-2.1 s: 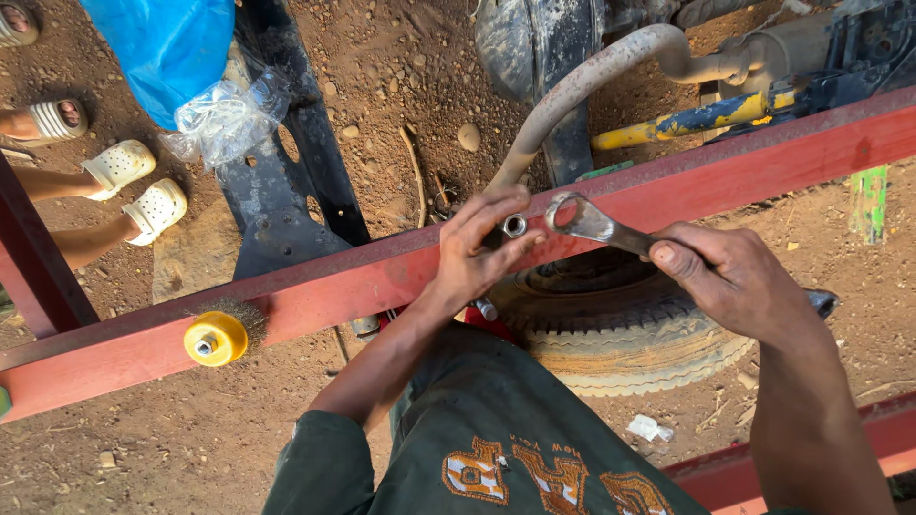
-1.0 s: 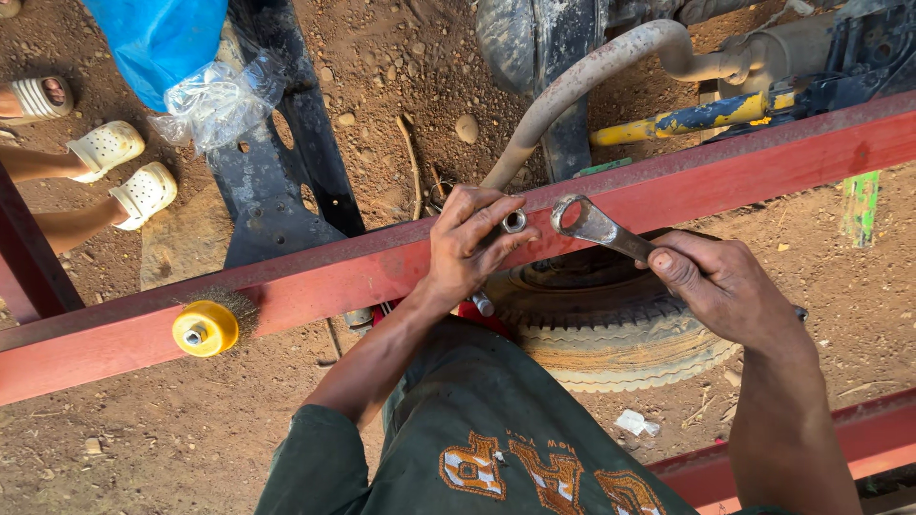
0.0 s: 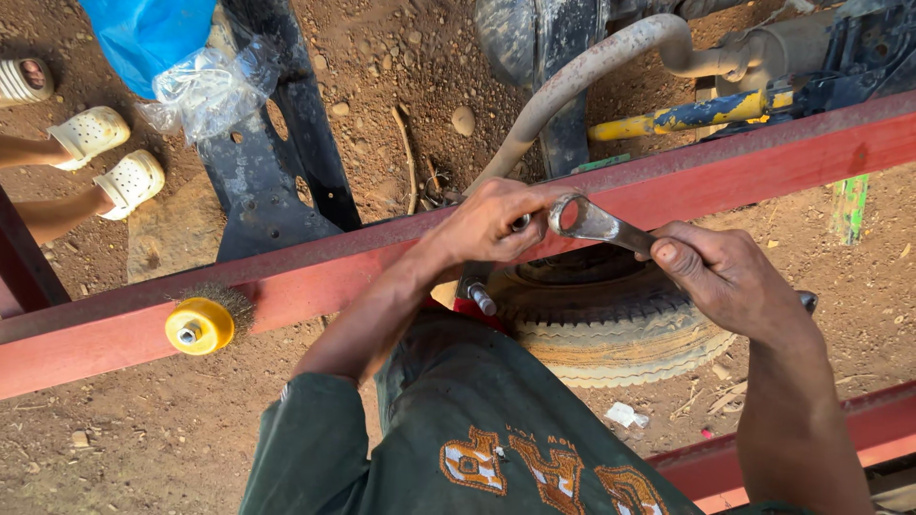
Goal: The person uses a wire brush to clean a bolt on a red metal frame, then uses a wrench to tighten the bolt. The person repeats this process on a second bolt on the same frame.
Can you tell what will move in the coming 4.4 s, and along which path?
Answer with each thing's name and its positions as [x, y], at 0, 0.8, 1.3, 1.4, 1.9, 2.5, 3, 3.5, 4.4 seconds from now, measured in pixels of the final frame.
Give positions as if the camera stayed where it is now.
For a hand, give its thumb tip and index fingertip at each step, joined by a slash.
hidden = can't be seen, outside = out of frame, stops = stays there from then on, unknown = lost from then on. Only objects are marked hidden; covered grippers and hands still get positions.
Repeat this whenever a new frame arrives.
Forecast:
double-ended ring wrench: [684, 260] [678, 120] [618, 99] [603, 89] [627, 94] [670, 238] [616, 294] [603, 296] [707, 134]
U-bolt clamp with dark metal plate: [478, 265] [478, 267] [473, 266] [472, 265] [474, 264] [476, 256] [484, 254] [494, 244] [484, 222]
left hand: [535, 223]/[572, 197] [517, 235]/[513, 150] [503, 228]/[490, 146] [501, 229]/[485, 146] [508, 229]/[497, 148] [514, 222]/[522, 146] [524, 220]/[543, 142] [510, 185]/[537, 121] [474, 224]/[475, 156]
right hand: [657, 249]/[650, 256] [587, 203]/[607, 168] [566, 186]/[581, 149] [557, 184]/[569, 146] [570, 188]/[584, 150] [589, 232]/[606, 237] [583, 271]/[570, 289] [585, 275]/[566, 294] [637, 206]/[685, 164]

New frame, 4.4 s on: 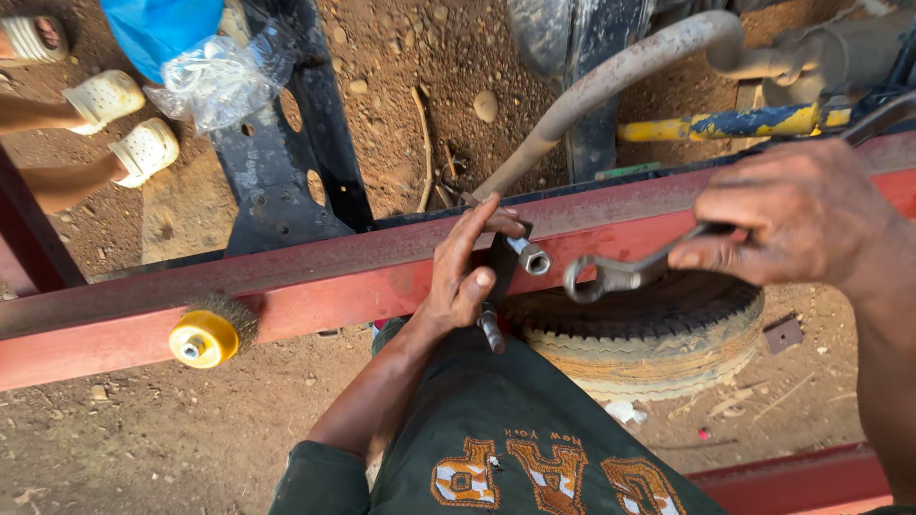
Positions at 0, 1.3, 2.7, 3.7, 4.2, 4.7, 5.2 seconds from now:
double-ended ring wrench: [759, 203] [702, 141] [617, 137] [651, 248] [563, 259] [565, 266] [559, 300]
long silver hex nut: [532, 259] [531, 247] [546, 272] [532, 271] [535, 273] [535, 258] [536, 274]
U-bolt clamp with dark metal plate: [499, 269] [496, 279] [505, 300] [488, 310] [491, 312] [491, 306] [490, 299]
left hand: [489, 274]/[497, 193] [541, 245]/[540, 234] [547, 274]/[551, 260] [547, 295]/[537, 270] [551, 304]/[557, 261] [548, 295]/[556, 253] [533, 283]/[538, 245]
right hand: [668, 269]/[727, 229] [604, 232]/[660, 183] [560, 223]/[629, 153] [631, 237]/[637, 235] [546, 239]/[582, 191] [544, 243]/[575, 199] [535, 296]/[532, 259]

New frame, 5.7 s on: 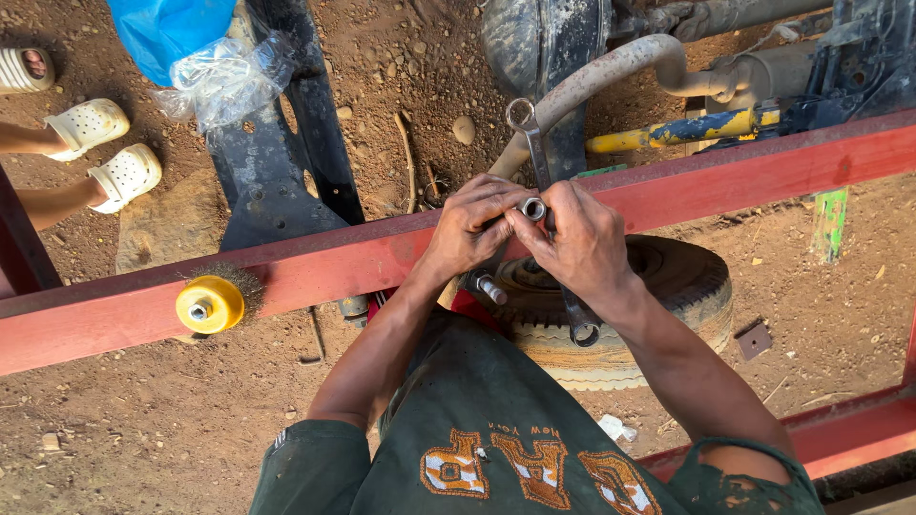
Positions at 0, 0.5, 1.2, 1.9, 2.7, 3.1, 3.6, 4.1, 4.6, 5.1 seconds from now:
double-ended ring wrench: [552, 225] [553, 224] [549, 226] [551, 227] [598, 185] [696, 200] [653, 94] [623, 76] [708, 111] [665, 251]
left hand: [520, 223]/[530, 194] [522, 223]/[529, 191] [526, 221]/[529, 188] [521, 217]/[525, 197] [563, 188]/[535, 206] [550, 223]/[552, 190] [536, 208]/[537, 143] [519, 203]/[532, 129] [524, 208]/[539, 134] [533, 205]/[554, 133]
right hand: [507, 214]/[543, 203] [512, 221]/[549, 208] [516, 226]/[553, 200] [507, 184]/[543, 202] [599, 155]/[593, 165] [641, 201]/[643, 198] [586, 179]/[625, 136] [569, 179]/[600, 129] [581, 196]/[642, 164] [586, 229]/[603, 239]

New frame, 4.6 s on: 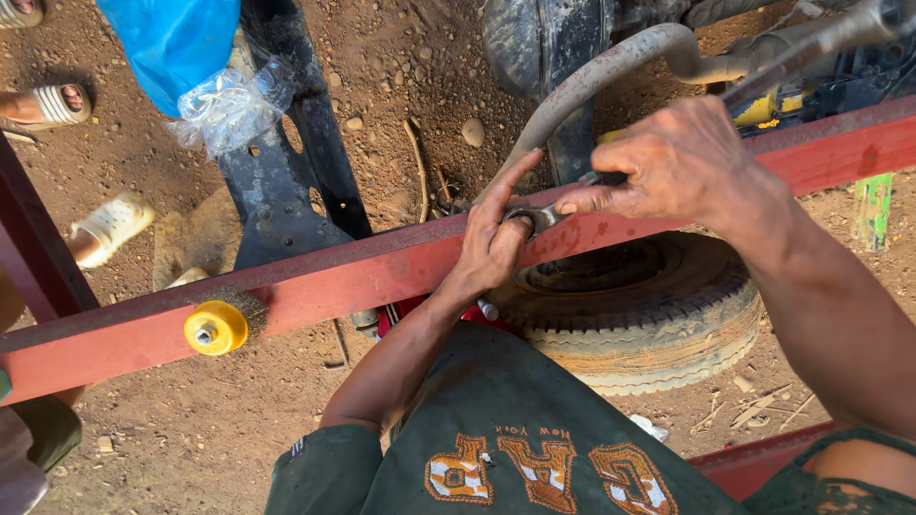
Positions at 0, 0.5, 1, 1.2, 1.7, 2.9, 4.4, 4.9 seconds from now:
double-ended ring wrench: [701, 122] [664, 267] [692, 236] [704, 221] [638, 117] [675, 271] [599, 354] [589, 373]
long silver hex nut: [521, 222] [518, 222] [518, 223] [515, 223] [513, 227] [531, 221] [573, 265] [551, 305]
U-bolt clamp with dark metal plate: [490, 265] [486, 263] [489, 262] [488, 260] [485, 267] [491, 259] [483, 232] [483, 232]
left hand: [517, 226]/[528, 150] [524, 224]/[544, 148] [519, 239]/[534, 183] [511, 256]/[504, 177] [511, 229]/[513, 169] [537, 219]/[554, 202] [567, 302]/[560, 238] [567, 326]/[570, 277]
right hand: [572, 214]/[636, 177] [579, 247]/[601, 254] [637, 216]/[650, 228] [621, 233]/[659, 231] [571, 209]/[609, 160] [593, 247]/[608, 265] [621, 302]/[599, 349] [600, 320]/[578, 365]

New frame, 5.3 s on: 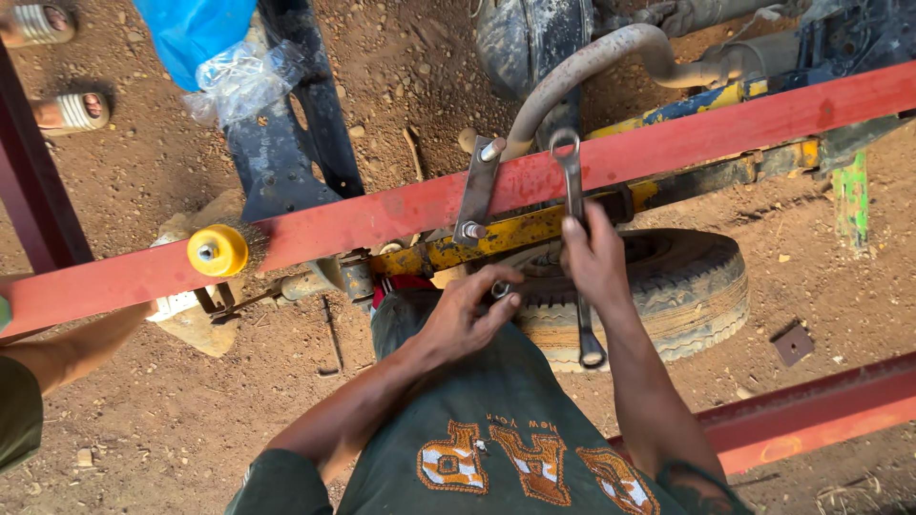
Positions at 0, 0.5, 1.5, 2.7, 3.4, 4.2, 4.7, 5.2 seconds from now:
double-ended ring wrench: [580, 250] [542, 173] [547, 176] [539, 196] [533, 188] [535, 305] [532, 309] [552, 235]
long silver hex nut: [499, 289] [491, 296] hidden [458, 198] [442, 208] [504, 324] [501, 336] [522, 238]
U-bolt clamp with dark metal plate: [478, 192] [478, 192] [506, 170] [498, 182] [497, 187] [493, 304] [489, 317] [507, 256]
left hand: [517, 299]/[516, 277] [505, 301]/[501, 283] [497, 214]/[493, 198] [463, 195]/[465, 188] [446, 203]/[448, 203] [495, 326]/[515, 289] [490, 335]/[509, 303] [505, 250]/[528, 215]
right hand: [568, 222]/[565, 213] [530, 133]/[547, 115] [538, 148]/[552, 157] [512, 148]/[522, 147] [517, 173]/[523, 157] [489, 334]/[524, 330] [487, 337]/[514, 328] [532, 242]/[538, 224]

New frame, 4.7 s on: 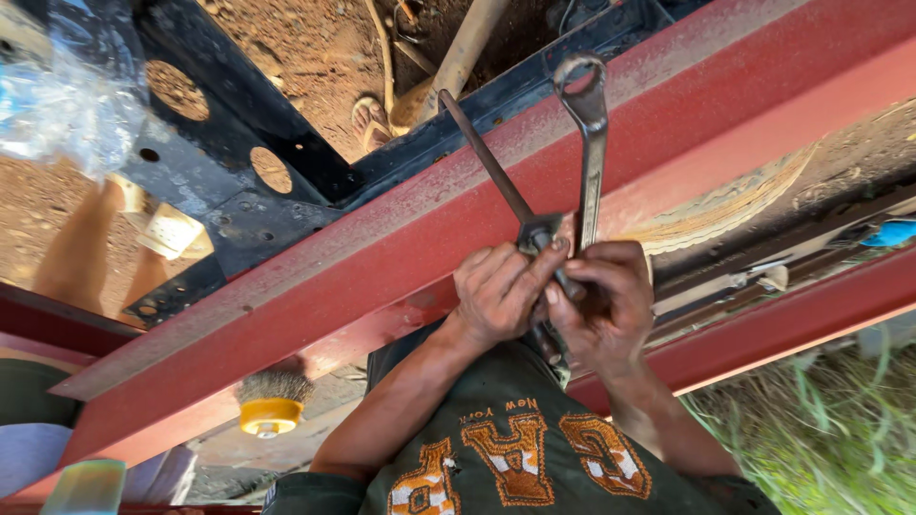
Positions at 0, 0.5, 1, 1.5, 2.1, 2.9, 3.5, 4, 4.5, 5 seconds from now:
double-ended ring wrench: [590, 232] [574, 128] [586, 75] [575, 64] [559, 101] [555, 87] [548, 63] stops
long silver hex nut: [568, 280] [540, 155] [516, 50] [458, 75] [496, 103] hidden hidden [507, 15] [500, 19] [508, 3]
U-bolt clamp with dark metal plate: [540, 272] [529, 185] [529, 113] [507, 91] [492, 80] [506, 98] stops
left hand: [558, 282]/[558, 242] [530, 176]/[533, 122] [511, 70]/[518, 41] [459, 76]/[462, 67] [490, 103]/[465, 48] [482, 40]/[496, 48] [497, 47]/[491, 23] [494, 48]/[486, 10] [490, 47]/[488, 12] [492, 48]/[486, 2]
right hand: [553, 288]/[578, 265] [556, 151]/[551, 126] [532, 44]/[529, 45] [535, 29]/[529, 42] [502, 126]/[500, 93] [527, 23]/[538, 44] [509, 20]/[513, 17] [496, 28]/outside [515, 28]/[509, 6] [492, 35]/outside

